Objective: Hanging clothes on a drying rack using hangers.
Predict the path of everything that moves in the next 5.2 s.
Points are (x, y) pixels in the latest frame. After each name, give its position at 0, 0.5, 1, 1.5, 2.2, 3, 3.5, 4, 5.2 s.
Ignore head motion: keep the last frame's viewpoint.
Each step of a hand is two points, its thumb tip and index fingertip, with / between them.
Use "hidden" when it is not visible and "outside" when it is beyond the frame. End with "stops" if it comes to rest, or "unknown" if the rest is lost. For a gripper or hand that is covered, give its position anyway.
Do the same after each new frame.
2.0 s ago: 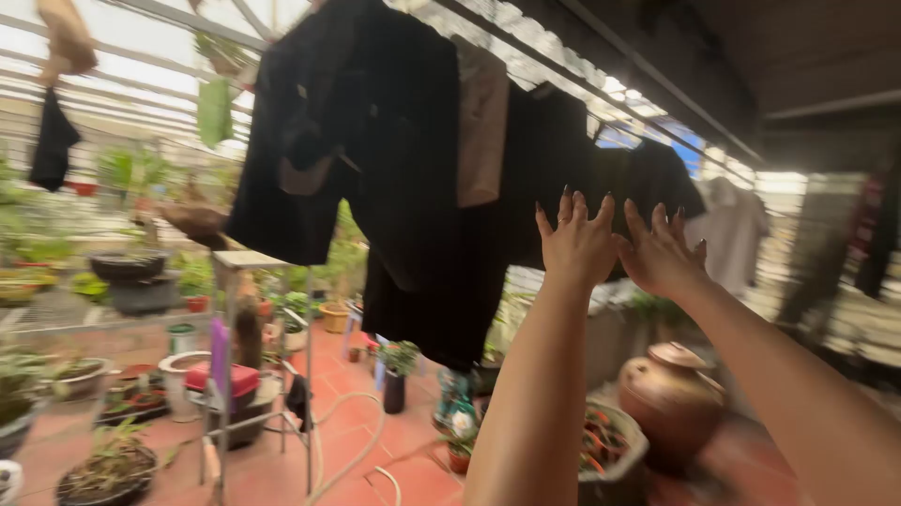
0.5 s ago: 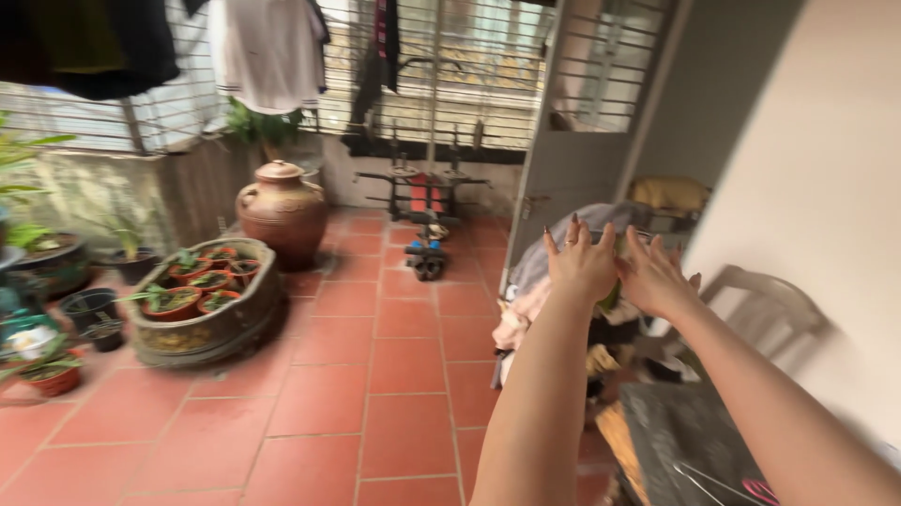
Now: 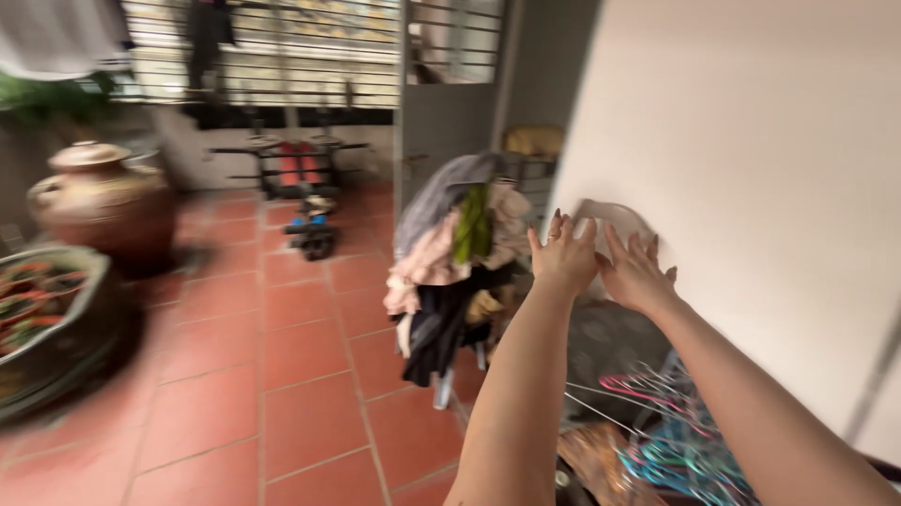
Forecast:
left hand: (595, 253)/(591, 224) (772, 311)/(785, 284) outside outside outside outside outside outside outside
right hand: (590, 253)/(607, 225) (766, 310)/(803, 294) outside outside outside outside outside outside outside

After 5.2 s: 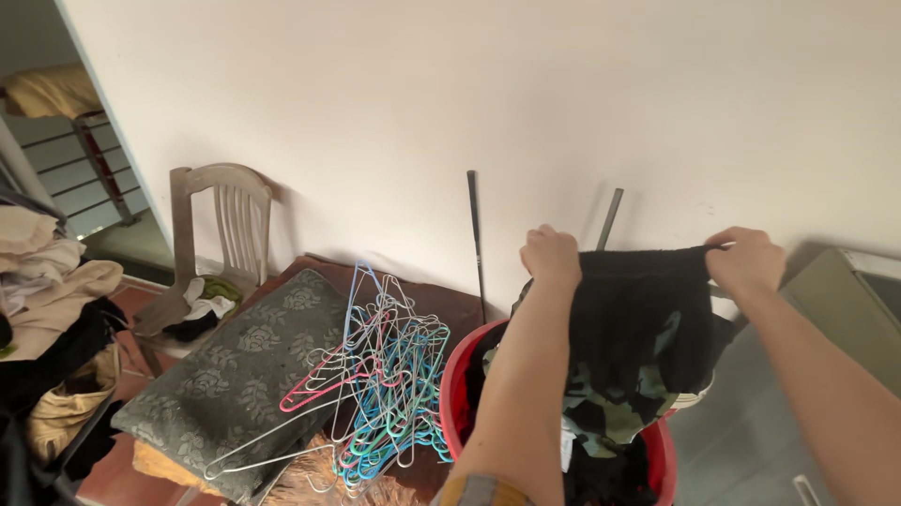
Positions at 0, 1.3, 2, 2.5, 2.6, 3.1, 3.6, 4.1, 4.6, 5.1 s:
black and green camouflage shorts: (631, 337) (606, 346) (594, 385) (615, 366) (618, 360) (608, 378) (578, 406) (576, 383) stops
left hand: (566, 272)/(558, 248) (591, 295)/(582, 312) (591, 364)/(583, 365) (594, 366)/(561, 353) (586, 361)/(547, 345) (591, 351)/(585, 357) (537, 349)/(536, 337) (462, 342)/(453, 316) (399, 378)/(390, 362) (375, 396)/(372, 386)
right hand: (725, 260)/(704, 246) (657, 296)/(665, 285) (656, 343)/(650, 327) (652, 298)/(656, 306) (655, 292)/(662, 300) (628, 312)/(627, 313) (574, 354)/(584, 343) (471, 342)/(478, 311) (399, 368)/(411, 349) (388, 399)/(387, 379)

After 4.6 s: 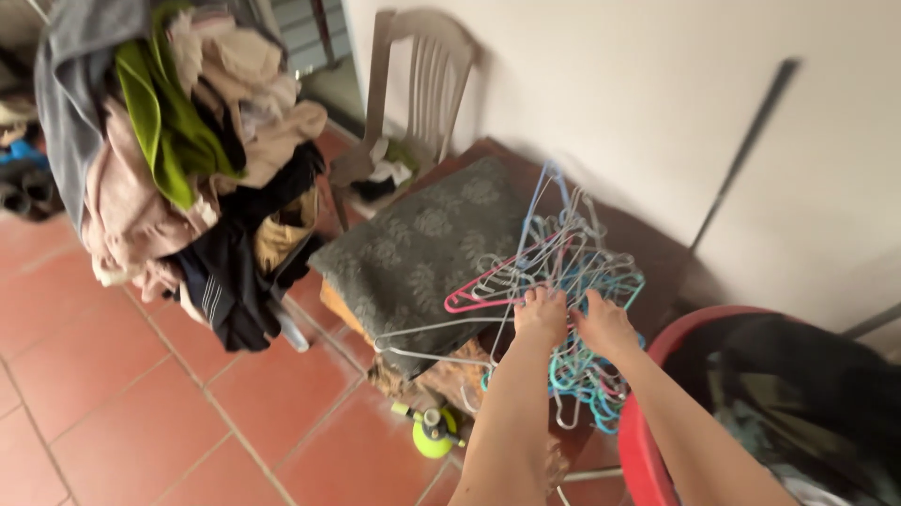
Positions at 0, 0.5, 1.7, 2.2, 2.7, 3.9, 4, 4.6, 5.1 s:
black and green camouflage shorts: (795, 401) (795, 401) (795, 401) (795, 401) (795, 401) (794, 443) (801, 439) (785, 438) (768, 412)
silver wire hanger: hidden hidden (653, 249) (876, 319) outside outside outside outside (873, 398)
left hand: (568, 322)/(561, 298) (530, 324)/(528, 310) (568, 276)/(591, 259) (802, 286)/(818, 274) outside (814, 354)/(804, 349) (841, 361)/(835, 356) outside outside/(871, 345)
right hand: (572, 311)/(590, 292) (542, 331)/(546, 309) (632, 249)/(675, 219) (866, 257)/(880, 288) outside outside outside outside outside

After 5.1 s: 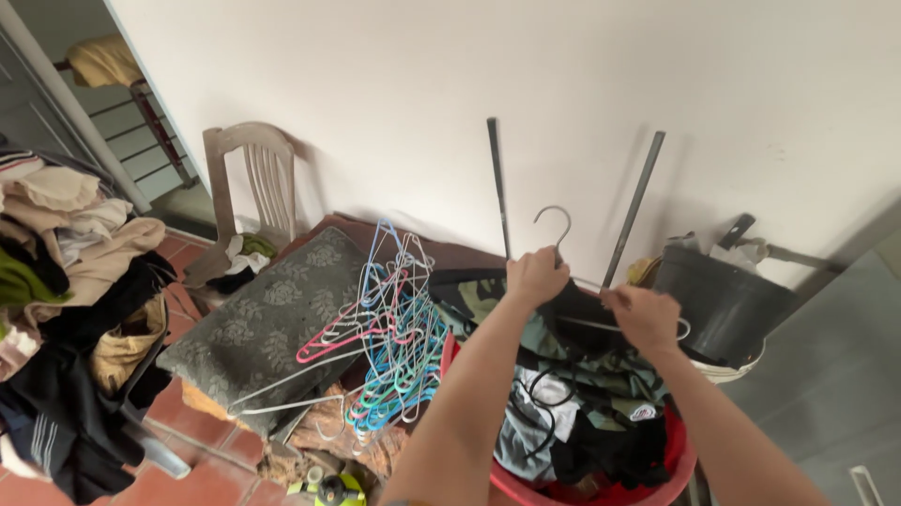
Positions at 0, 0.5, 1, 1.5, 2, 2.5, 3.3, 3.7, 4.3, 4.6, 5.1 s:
black and green camouflage shorts: (577, 351) (566, 346) (558, 353) (570, 357) (570, 355) (571, 348) (576, 349) (573, 353) (567, 331) (566, 306) (536, 233)
silver wire hanger: (570, 301) (570, 313) (553, 316) (552, 322) (539, 312) (524, 303) (522, 304) (522, 309) (514, 281) (518, 231) (518, 154)
left hand: (572, 267)/(557, 268) (588, 295)/(560, 275) (586, 297)/(594, 282) (574, 310)/(574, 302) (570, 296)/(569, 298) (556, 295)/(556, 287) (569, 291)/(569, 296) (568, 288)/(570, 295) (562, 262)/(559, 265) (560, 213)/(557, 205) (523, 140)/(490, 105)
right hand: (603, 293)/(612, 300) (574, 309)/(569, 302) (584, 304)/(598, 307) (569, 311)/(583, 318) (594, 306)/(581, 300) (595, 284)/(600, 275) (609, 279)/(613, 277) (635, 277)/(637, 265) (616, 278)/(598, 259) (616, 226)/(617, 200) (620, 158)/(627, 145)

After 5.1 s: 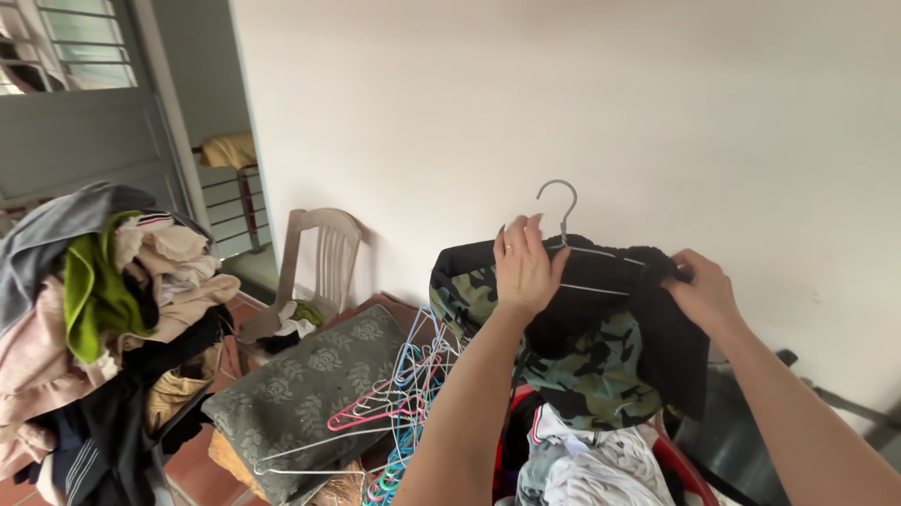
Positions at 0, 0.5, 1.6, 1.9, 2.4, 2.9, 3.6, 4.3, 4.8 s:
black and green camouflage shorts: (574, 335) (535, 348) (257, 322) (178, 328) (7, 314) outside outside outside outside
silver wire hanger: (563, 264) (518, 267) (208, 221) (117, 218) outside outside outside outside outside
left hand: (569, 253)/(543, 223) (535, 241)/(507, 264) (86, 226)/(125, 209) (34, 237)/(26, 210) outside outside outside outside outside
right hand: (655, 279)/(661, 269) (617, 247)/(617, 250) (316, 192)/(329, 209) (227, 189)/(244, 205) (45, 174)/(76, 166) outside outside outside outside

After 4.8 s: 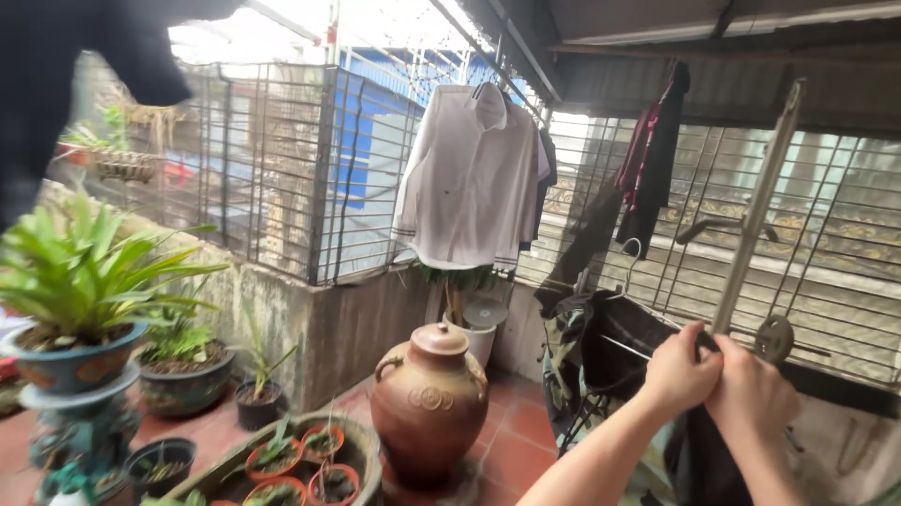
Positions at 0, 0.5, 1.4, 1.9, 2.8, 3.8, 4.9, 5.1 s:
black and green camouflage shorts: (633, 408) (588, 350) (577, 270) (578, 252) (547, 218) (512, 163) (475, 144) (476, 130)
silver wire hanger: (622, 318) (575, 278) (575, 222) (574, 210) (547, 180) (517, 121) (500, 102) (499, 92)
left hand: (711, 356)/(702, 326) (626, 295)/(624, 277) (603, 233)/(606, 221) (600, 215)/(602, 206) (574, 186)/(573, 178) (547, 131)/(545, 127) (502, 110)/(503, 97) (509, 99)/(511, 90)
right hand: (699, 354)/(711, 337) (625, 295)/(633, 286) (606, 235)/(611, 226) (603, 218)/(606, 211) (575, 187)/(578, 181) (550, 131)/(551, 126) (509, 103)/(509, 93) (516, 93)/(517, 81)

